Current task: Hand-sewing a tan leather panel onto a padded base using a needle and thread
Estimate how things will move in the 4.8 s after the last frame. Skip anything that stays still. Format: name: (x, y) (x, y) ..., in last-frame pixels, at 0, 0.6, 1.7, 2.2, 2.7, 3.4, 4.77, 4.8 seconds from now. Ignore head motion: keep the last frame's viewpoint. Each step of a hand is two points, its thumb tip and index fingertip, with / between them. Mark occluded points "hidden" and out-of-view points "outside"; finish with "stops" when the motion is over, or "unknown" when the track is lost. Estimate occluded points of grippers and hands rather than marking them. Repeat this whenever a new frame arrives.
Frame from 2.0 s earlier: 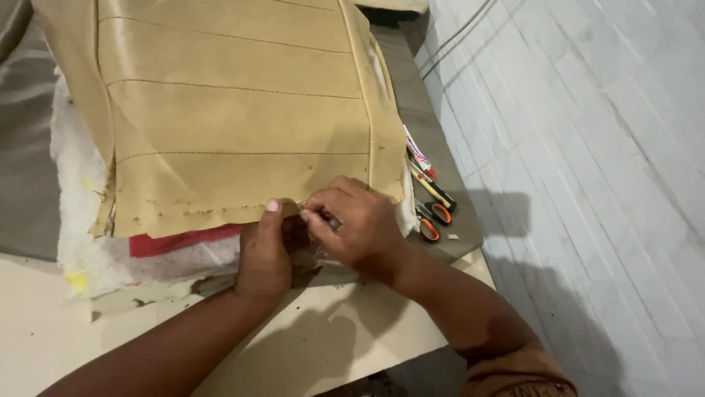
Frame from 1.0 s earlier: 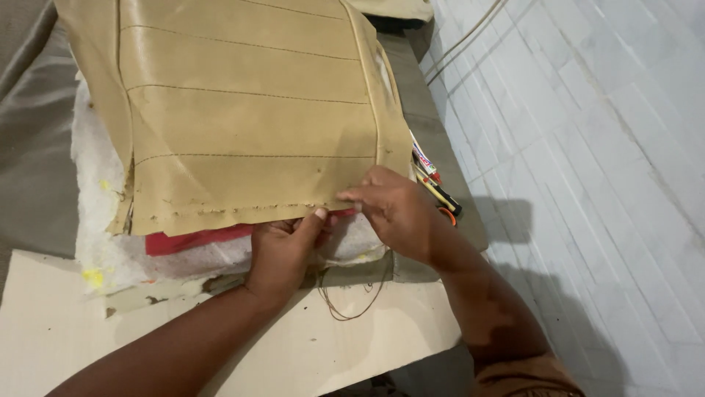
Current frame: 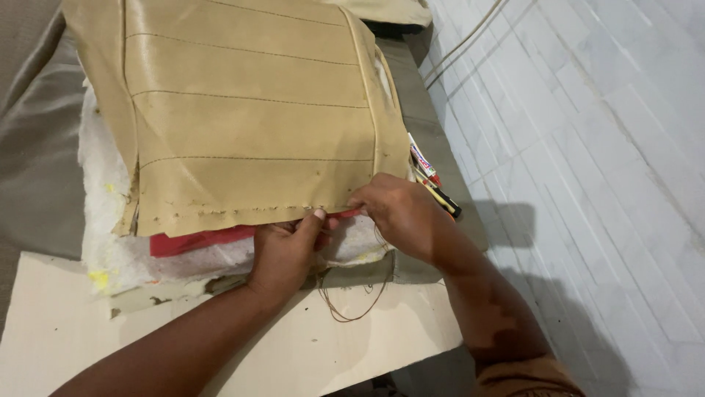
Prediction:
sewing needle with brown thread: (346, 207) (316, 206) (364, 289) (328, 209) (360, 309) (361, 201) (330, 207) (330, 206)
left hand: (322, 214)/(327, 223) (316, 219)/(328, 226) (309, 210)/(321, 225) (307, 208)/(323, 218) (304, 210)/(323, 221) (335, 222)/(334, 235) (334, 215)/(340, 227) (334, 216)/(340, 228)
right hand: (363, 206)/(353, 209) (316, 210)/(315, 196) (363, 296)/(363, 303) (322, 212)/(329, 203) (369, 318)/(366, 315) (380, 196)/(366, 200) (333, 210)/(333, 202) (330, 210)/(330, 200)

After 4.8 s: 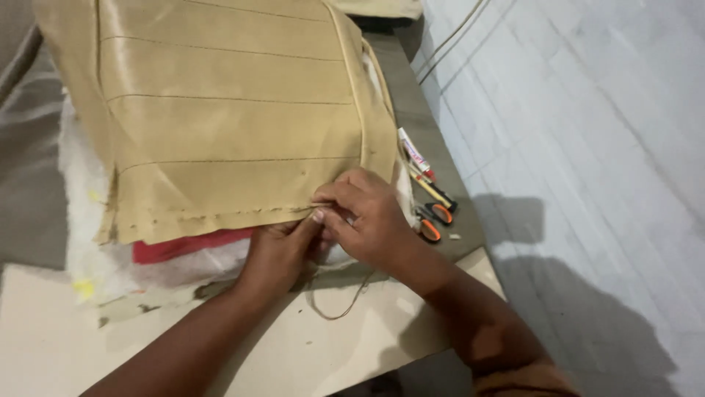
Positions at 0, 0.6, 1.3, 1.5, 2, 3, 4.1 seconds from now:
tan leather panel: (229, 115) (243, 116) (239, 117) (240, 116) (241, 111) (241, 107) (230, 111)
sewing needle with brown thread: (315, 205) (299, 232) (307, 206) (317, 243) (314, 203) (331, 247) (346, 200)
left hand: (323, 216)/(330, 228) (323, 228)/(323, 232) (311, 205)/(322, 238) (308, 208)/(326, 230) (290, 202)/(322, 215) (292, 199)/(326, 225) (311, 207)/(324, 225)
right hand: (316, 210)/(315, 200) (308, 231)/(306, 230) (310, 195)/(308, 194) (331, 282)/(328, 281) (318, 207)/(320, 199) (352, 291)/(352, 290) (365, 197)/(347, 202)

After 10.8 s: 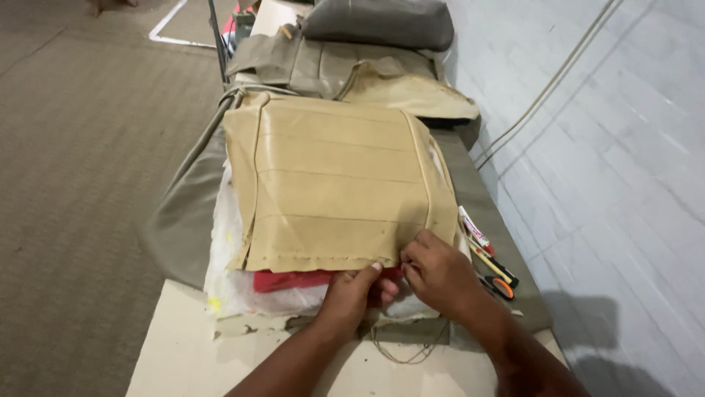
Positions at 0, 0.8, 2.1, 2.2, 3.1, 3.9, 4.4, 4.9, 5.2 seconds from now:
sewing needle with brown thread: (399, 264) (397, 263) (390, 262) (400, 267) (406, 265) (423, 243) (408, 257) (396, 263) (389, 261)
left hand: (380, 264)/(392, 280) (378, 262)/(391, 289) (374, 259)/(382, 287) (376, 262)/(388, 287) (376, 263)/(389, 289) (382, 269)/(387, 282) (383, 267)/(390, 286) (378, 265)/(385, 291) (369, 259)/(379, 286)
right hand: (409, 265)/(408, 263) (408, 265)/(405, 262) (388, 278)/(389, 278) (440, 270)/(427, 273) (409, 261)/(409, 261) (436, 242)/(423, 237) (430, 248)/(416, 252) (413, 261)/(400, 261) (406, 257)/(395, 258)

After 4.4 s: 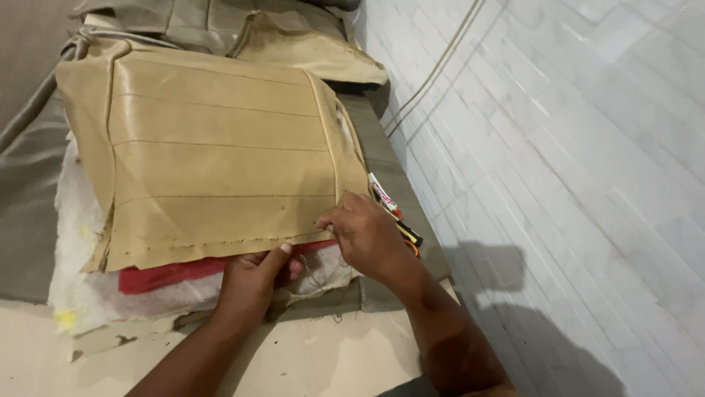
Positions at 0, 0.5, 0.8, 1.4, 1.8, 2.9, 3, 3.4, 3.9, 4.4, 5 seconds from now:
sewing needle with brown thread: (314, 232) (301, 240) (293, 239) (260, 253) (295, 236) (307, 274) (322, 266) (316, 239) (319, 226) (293, 238) (282, 239)
left hand: (288, 245)/(297, 265) (283, 244)/(292, 271) (271, 239)/(284, 266) (276, 244)/(286, 249) (271, 240)/(285, 265) (277, 247)/(287, 264) (276, 247)/(284, 264) (279, 246)/(288, 256) (274, 243)/(285, 259) (269, 246)/(278, 257) (269, 244)/(278, 257)
right hand: (336, 220)/(322, 225) (320, 235)/(306, 237) (311, 232)/(300, 234) (270, 253)/(264, 249) (295, 248)/(301, 229) (326, 299)/(332, 296) (357, 294)/(362, 285) (323, 239)/(316, 231) (320, 227)/(321, 222) (310, 240)/(299, 233) (297, 231)/(286, 238)

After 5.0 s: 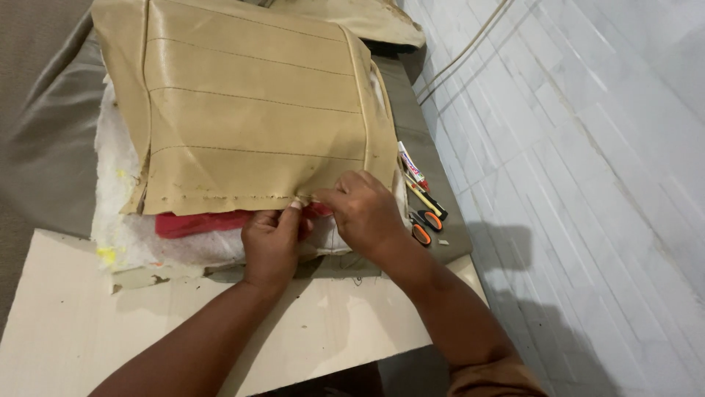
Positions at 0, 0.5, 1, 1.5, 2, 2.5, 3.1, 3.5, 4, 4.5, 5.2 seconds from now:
sewing needle with brown thread: (312, 200) (309, 197) (317, 197) (298, 198) (277, 206) (342, 210) (317, 237) (328, 198) (348, 211) (343, 200) (345, 201)
left hand: (297, 204)/(306, 218) (300, 203)/(308, 218) (282, 199)/(301, 218) (284, 198)/(299, 218) (286, 207)/(292, 217) (289, 191)/(298, 216) (286, 193)/(300, 213) (288, 192)/(304, 213) (285, 193)/(303, 208) (320, 203)/(321, 219) (316, 206)/(324, 220)
right hand: (327, 193)/(315, 199) (317, 193)/(313, 189) (325, 194)/(319, 194) (307, 199)/(302, 197) (281, 201)/(276, 197) (350, 209)/(346, 200) (331, 269)/(338, 267) (327, 195)/(331, 186) (352, 221)/(360, 216) (362, 202)/(348, 193) (358, 207)/(351, 204)

